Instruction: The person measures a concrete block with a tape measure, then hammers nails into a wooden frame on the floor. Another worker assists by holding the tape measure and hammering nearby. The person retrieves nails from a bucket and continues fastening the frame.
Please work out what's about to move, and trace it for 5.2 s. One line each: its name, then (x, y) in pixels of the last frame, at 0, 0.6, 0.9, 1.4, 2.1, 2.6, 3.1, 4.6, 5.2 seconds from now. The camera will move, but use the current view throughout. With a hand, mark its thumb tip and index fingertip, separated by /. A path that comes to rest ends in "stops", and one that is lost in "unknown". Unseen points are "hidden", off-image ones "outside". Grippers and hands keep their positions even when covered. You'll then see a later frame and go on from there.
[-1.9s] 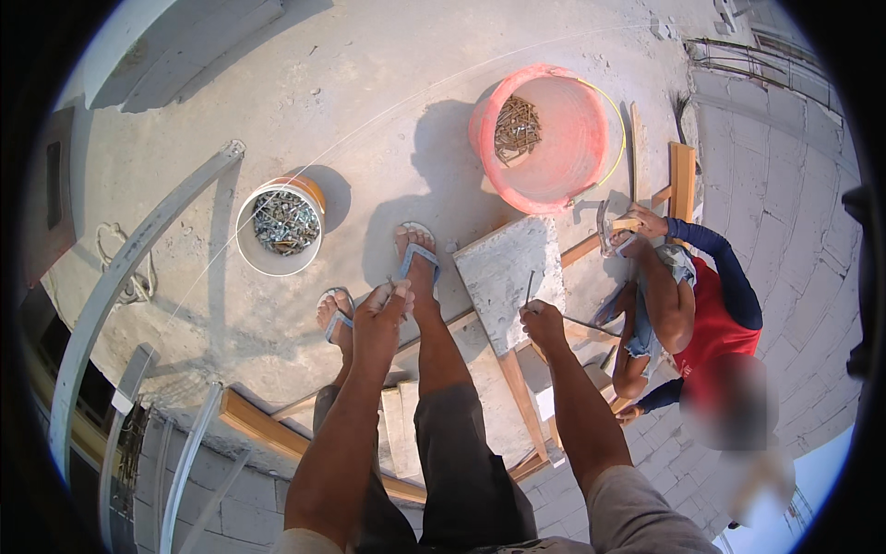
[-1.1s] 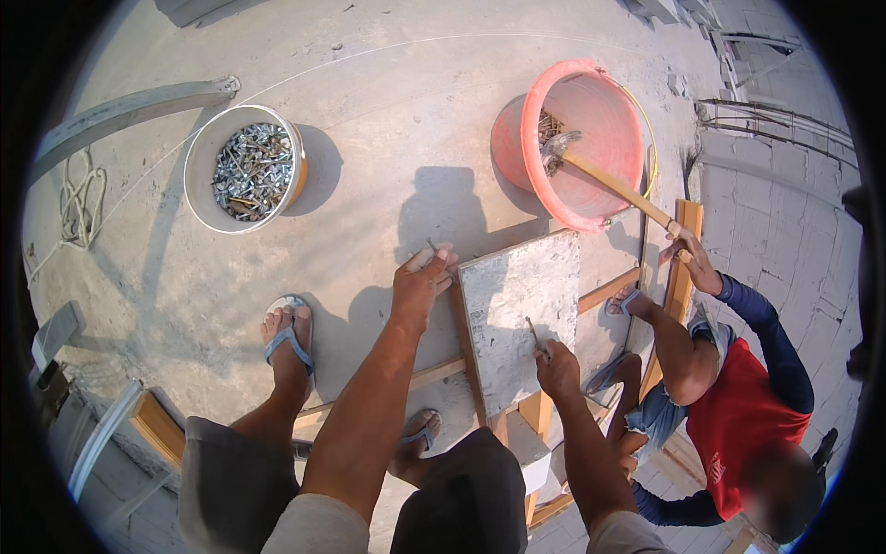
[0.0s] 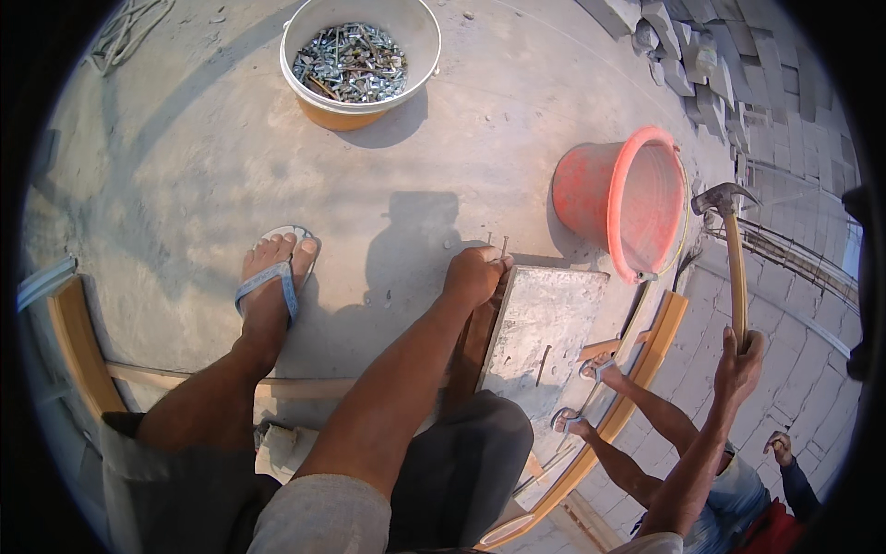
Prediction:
claw hammer with wooden handle: (735, 263) (608, 234) (596, 223) (576, 232) (601, 163) (590, 160) (609, 139) (582, 203) (583, 207)
left hand: (504, 262)/(501, 258) (507, 265)/(502, 263) (500, 266)/(498, 262) (497, 265)/(496, 262) (501, 265)/(496, 268) (499, 269)/(493, 271) (499, 269)/(493, 271) (496, 273)/(493, 275) (493, 276)/(494, 274)
right hand: (728, 327)/(740, 333) (649, 312)/(644, 309) (642, 265)/(642, 279) (619, 252)/(620, 261) (649, 188)/(644, 207) (637, 171)/(642, 195) (637, 172)/(636, 189) (627, 214)/(628, 227) (635, 204)/(644, 229)

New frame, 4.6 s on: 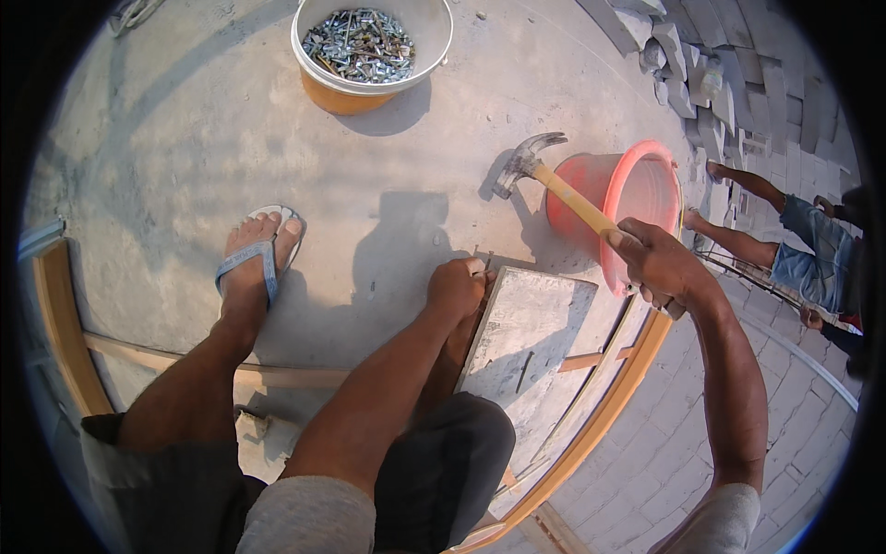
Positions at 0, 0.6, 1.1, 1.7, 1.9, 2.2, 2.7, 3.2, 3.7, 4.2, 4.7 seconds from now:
claw hammer with wooden handle: (579, 205) (580, 209) (587, 171) (624, 145) (571, 230) (604, 159) (559, 246) (588, 225) (563, 405) (538, 390) (553, 404)
left hand: (483, 274)/(480, 276) (480, 277)/(481, 275) (479, 279)/(480, 277) (484, 277)/(479, 277) (484, 277)/(480, 275) (484, 278)/(481, 276) (486, 277)/(482, 279) (481, 276)/(477, 278) (474, 274)/(467, 270) (441, 292)/(428, 280) (536, 368)/(520, 348)
right hand: (622, 222)/(622, 236) (631, 213)/(638, 239) (636, 193)/(642, 220) (643, 187)/(641, 215) (620, 235)/(634, 255) (622, 211)/(628, 234) (605, 252)/(618, 272) (624, 273)/(627, 298) (549, 440)/(535, 448) (512, 401)/(523, 397) (518, 381)/(524, 375)

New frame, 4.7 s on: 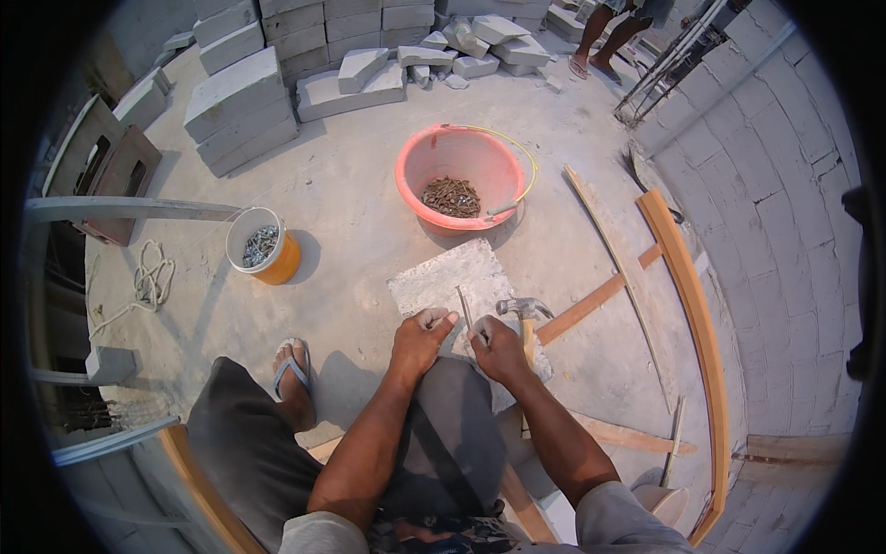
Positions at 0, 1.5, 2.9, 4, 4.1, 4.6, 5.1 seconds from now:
claw hammer with wooden handle: (527, 337) (527, 331) (346, 327) (345, 324) (350, 320) (358, 325) (373, 331)
long bent rusty nail: (464, 307) (333, 323) stops
left hand: (451, 317)/(445, 316) (329, 330)/(328, 328) (321, 336)/(317, 337) stops
right hand: (471, 339)/(478, 333) (517, 344)/(520, 339) (351, 345)/(354, 333) (352, 343)/(357, 332) (351, 341)/(357, 330) (358, 344)/(366, 334) (369, 350)/(380, 343)

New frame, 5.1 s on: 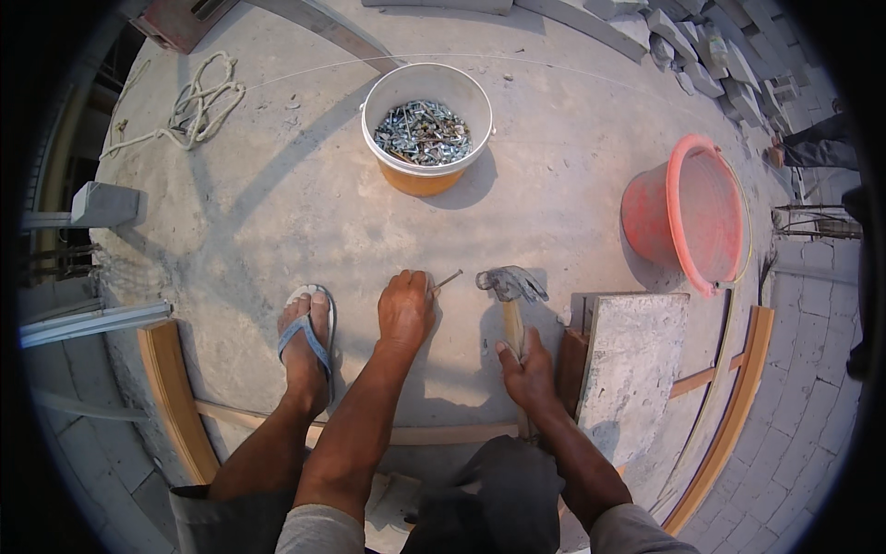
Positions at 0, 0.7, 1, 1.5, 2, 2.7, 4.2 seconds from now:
claw hammer with wooden handle: (512, 324) (515, 331) (488, 302) (472, 283) (476, 282) (568, 354) (815, 369)
long bent rusty nail: (446, 281) (429, 258) (430, 259) (429, 260) (433, 258) (438, 286) (506, 204)
left hand: (433, 292)/(424, 289) (414, 269)/(410, 268) (415, 270)/(411, 270) (414, 275)/(413, 271) (414, 275)/(413, 272) (428, 297)/(420, 294) (533, 216)/(529, 240)
right hand: (497, 347)/(512, 341) (501, 351)/(513, 347) (482, 330)/(496, 322) (465, 308)/(478, 295) (471, 309)/(485, 302) (554, 379)/(568, 367) (816, 416)/(815, 416)

